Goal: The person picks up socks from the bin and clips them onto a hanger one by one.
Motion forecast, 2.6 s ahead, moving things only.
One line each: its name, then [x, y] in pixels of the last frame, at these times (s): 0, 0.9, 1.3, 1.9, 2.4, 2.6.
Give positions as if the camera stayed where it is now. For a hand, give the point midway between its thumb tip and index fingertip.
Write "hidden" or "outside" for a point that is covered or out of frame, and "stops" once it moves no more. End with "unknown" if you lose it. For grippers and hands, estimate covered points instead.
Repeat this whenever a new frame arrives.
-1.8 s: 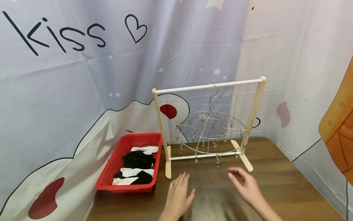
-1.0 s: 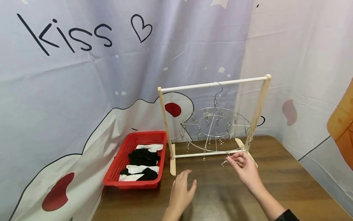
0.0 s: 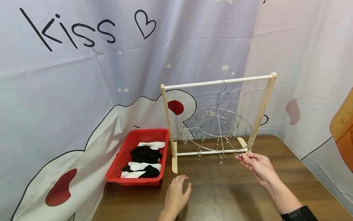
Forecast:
left hand: [191, 183] [213, 149] [213, 148] [212, 148] [207, 149] [207, 148]
right hand: [244, 156] [248, 157] [246, 155] [235, 158] stops

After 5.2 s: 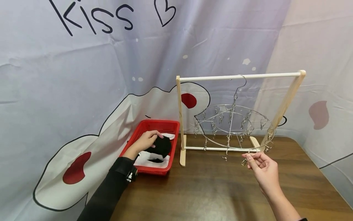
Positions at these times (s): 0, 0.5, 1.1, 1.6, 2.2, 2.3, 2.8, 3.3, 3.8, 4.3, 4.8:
black sock: [161, 147] [212, 172] [232, 175] [235, 174] [234, 178] [233, 178] [231, 175] [245, 176] [254, 161] [245, 176] [245, 176]
left hand: [161, 138] [209, 170] [229, 168] [235, 166] [233, 167] [233, 167] [230, 162] [215, 142] [230, 148] [235, 151] [232, 150]
right hand: [250, 158] [247, 157] [246, 158] [245, 158] [243, 161] [242, 161] [242, 159] [257, 161] [260, 159] [248, 161] [244, 162]

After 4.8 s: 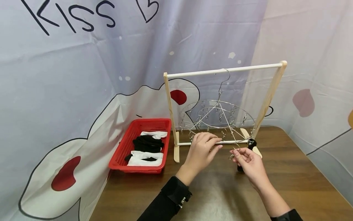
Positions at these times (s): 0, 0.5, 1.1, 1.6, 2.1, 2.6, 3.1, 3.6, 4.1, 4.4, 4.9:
white sock: [147, 155] [147, 155] [147, 156] [144, 154] [171, 142] [218, 175] [226, 180] [225, 176] [237, 178] [246, 169] [236, 153]
left hand: [223, 143] [169, 131] [133, 163] [139, 144] [176, 139] [217, 162] [228, 164] [225, 160] [199, 134] [203, 140] [209, 143]
right hand: [235, 154] [239, 155] [239, 154] [240, 154] [237, 153] [234, 154] [233, 156] [233, 155] [244, 156] [253, 153] [234, 154]

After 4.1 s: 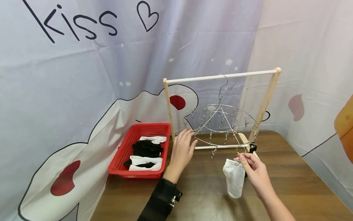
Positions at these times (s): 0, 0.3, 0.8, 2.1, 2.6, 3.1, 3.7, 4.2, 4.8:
white sock: [234, 177] [243, 169] [233, 154] [238, 168] stops
white sock: [144, 168] [144, 168] [144, 168] [144, 168] [144, 168] [143, 170] [144, 169] [142, 164] [150, 149]
left hand: [198, 137] [202, 143] [207, 146] [178, 142] [137, 163] [133, 167] [134, 167] [138, 155] [149, 138]
right hand: [241, 158] [250, 155] [232, 157] [238, 155] stops

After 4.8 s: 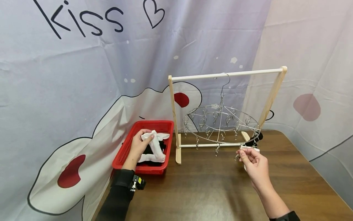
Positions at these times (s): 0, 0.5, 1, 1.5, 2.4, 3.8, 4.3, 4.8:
white sock: [155, 145] [198, 176] [222, 174] [222, 171] [247, 176] [255, 157] stops
left hand: [153, 135] [205, 162] [228, 163] [227, 161] [196, 138] [208, 140] [208, 143] [195, 138]
right hand: [241, 152] [235, 154] [232, 155] [233, 154] [246, 152] [236, 143] [230, 141] [229, 142]

